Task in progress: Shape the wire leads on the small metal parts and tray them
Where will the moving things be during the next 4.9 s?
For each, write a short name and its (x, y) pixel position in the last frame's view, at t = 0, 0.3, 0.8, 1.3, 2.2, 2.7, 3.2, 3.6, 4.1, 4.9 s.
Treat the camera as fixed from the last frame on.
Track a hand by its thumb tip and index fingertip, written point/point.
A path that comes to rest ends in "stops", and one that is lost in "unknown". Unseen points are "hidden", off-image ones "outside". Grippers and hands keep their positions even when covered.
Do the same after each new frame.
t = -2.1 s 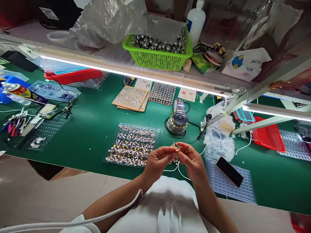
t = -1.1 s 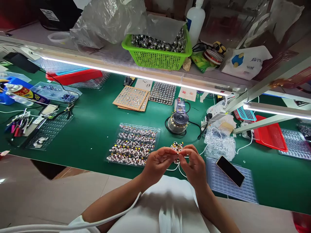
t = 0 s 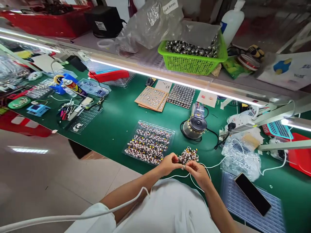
small metal part with wire leads: (184, 167) (191, 157) hidden hidden hidden hidden hidden hidden hidden hidden
small metal part with wire leads: hidden hidden (167, 148) (183, 152) (197, 163) (197, 165) (198, 159) (198, 159) (199, 159) (200, 159)
left hand: (182, 165)/(177, 161) (161, 150)/(162, 149) (168, 147)/(166, 148) (184, 148)/(180, 149) (194, 167)/(195, 166) (193, 169)/(195, 166) (200, 165)/(203, 162) (198, 158)/(198, 158) (200, 154)/(199, 155) (199, 155)/(199, 156)
right hand: (187, 166)/(187, 168) (192, 157)/(191, 159) (205, 139)/(204, 138) (207, 127)/(205, 128) (201, 160)/(204, 155) (203, 160)/(205, 155) (201, 162)/(205, 157) (202, 164)/(204, 158) (204, 165)/(206, 163) (202, 166)/(208, 159)

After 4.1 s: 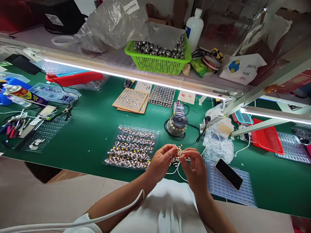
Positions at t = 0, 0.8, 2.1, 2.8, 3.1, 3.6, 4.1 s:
left hand: (176, 148)/(177, 150) (177, 150)/(178, 150) (178, 154)/(180, 152) (176, 155)/(176, 153) (177, 156)/(172, 155) (174, 157)/(173, 157) (176, 159)/(175, 158)
right hand: (181, 157)/(184, 155) (180, 159)/(185, 152) (181, 153)/(181, 155) (181, 155)/(179, 148) (180, 158)/(178, 155) (179, 157)/(178, 157) (178, 160)/(177, 158)

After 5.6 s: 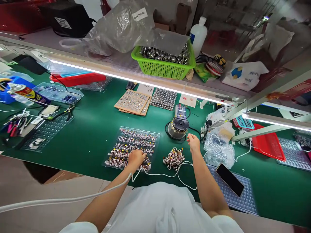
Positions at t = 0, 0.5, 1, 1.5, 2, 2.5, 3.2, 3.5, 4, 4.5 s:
small metal part with wire leads: hidden (142, 152) (174, 156) (180, 160) (180, 160) (180, 161) (180, 161) (179, 160) (179, 162) (178, 159)
left hand: (146, 154)/(143, 157) (145, 152)/(143, 155) (172, 155)/(170, 154) (179, 163)/(179, 159) (179, 164)/(178, 160) (178, 161)/(176, 156) (180, 163)/(180, 160) (179, 162)/(181, 160) (179, 167)/(182, 161) (177, 162)/(176, 158)
right hand: (187, 134)/(187, 134) (187, 131)/(186, 134) (170, 165)/(175, 150) (182, 163)/(182, 157) (181, 163)/(182, 157) (185, 166)/(185, 162) (181, 162)/(181, 165) (181, 162)/(181, 165) (181, 161)/(180, 161) (181, 166)/(179, 159)

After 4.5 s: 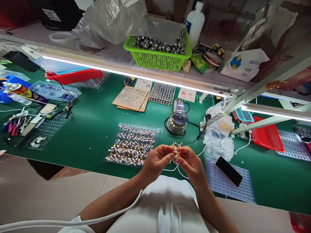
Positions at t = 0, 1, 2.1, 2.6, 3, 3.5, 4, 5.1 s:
small metal part with wire leads: hidden hidden hidden hidden (137, 150) (167, 155) (175, 159) (175, 156)
left hand: (175, 155)/(173, 151) (173, 158)/(173, 157) (139, 149)/(139, 149) (140, 149)/(136, 151) (139, 149)/(138, 152) (166, 151)/(165, 156) (175, 160)/(172, 162) (175, 158)/(175, 157)
right hand: (178, 158)/(177, 152) (177, 158)/(176, 157) (175, 150)/(175, 153) (185, 128)/(184, 129) (183, 127)/(183, 130) (173, 156)/(171, 147) (178, 162)/(178, 154) (177, 161)/(176, 150)

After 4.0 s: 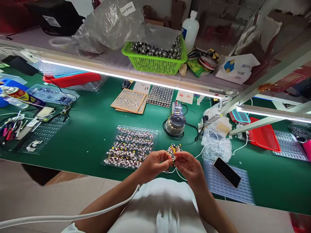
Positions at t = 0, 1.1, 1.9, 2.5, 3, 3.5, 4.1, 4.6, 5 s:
left hand: (172, 161)/(170, 164) (173, 159)/(173, 158) (174, 156)/(171, 153) (174, 156)/(175, 155) (174, 157)/(176, 156) (173, 157)/(176, 156) (173, 157)/(175, 155) (171, 156)/(168, 154) (170, 157)/(171, 157)
right hand: (176, 163)/(176, 155) (174, 161)/(174, 151) (175, 162)/(176, 163) (177, 159)/(177, 162) (177, 158)/(177, 161) (177, 157)/(177, 161) (174, 155)/(175, 152) (175, 159)/(174, 157) (175, 158)/(174, 158)

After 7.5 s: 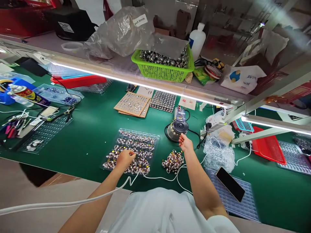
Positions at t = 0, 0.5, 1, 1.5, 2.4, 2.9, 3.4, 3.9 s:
small metal part with wire leads: (134, 154) (166, 163) (179, 170) (179, 170) (177, 166) (179, 166) (180, 165) (181, 164)
left hand: (135, 155)/(134, 157) (163, 156)/(164, 157) (181, 166)/(181, 167) (179, 174)/(181, 166) (177, 165)/(177, 166) (180, 166)/(181, 164) (179, 163)/(178, 160) (182, 165)/(181, 163)
right hand: (180, 134)/(180, 135) (180, 152)/(179, 144) (183, 170)/(184, 162) (181, 172)/(181, 160) (179, 170)/(179, 157) (178, 169)/(179, 158) (186, 168)/(185, 164) (182, 167)/(182, 168)

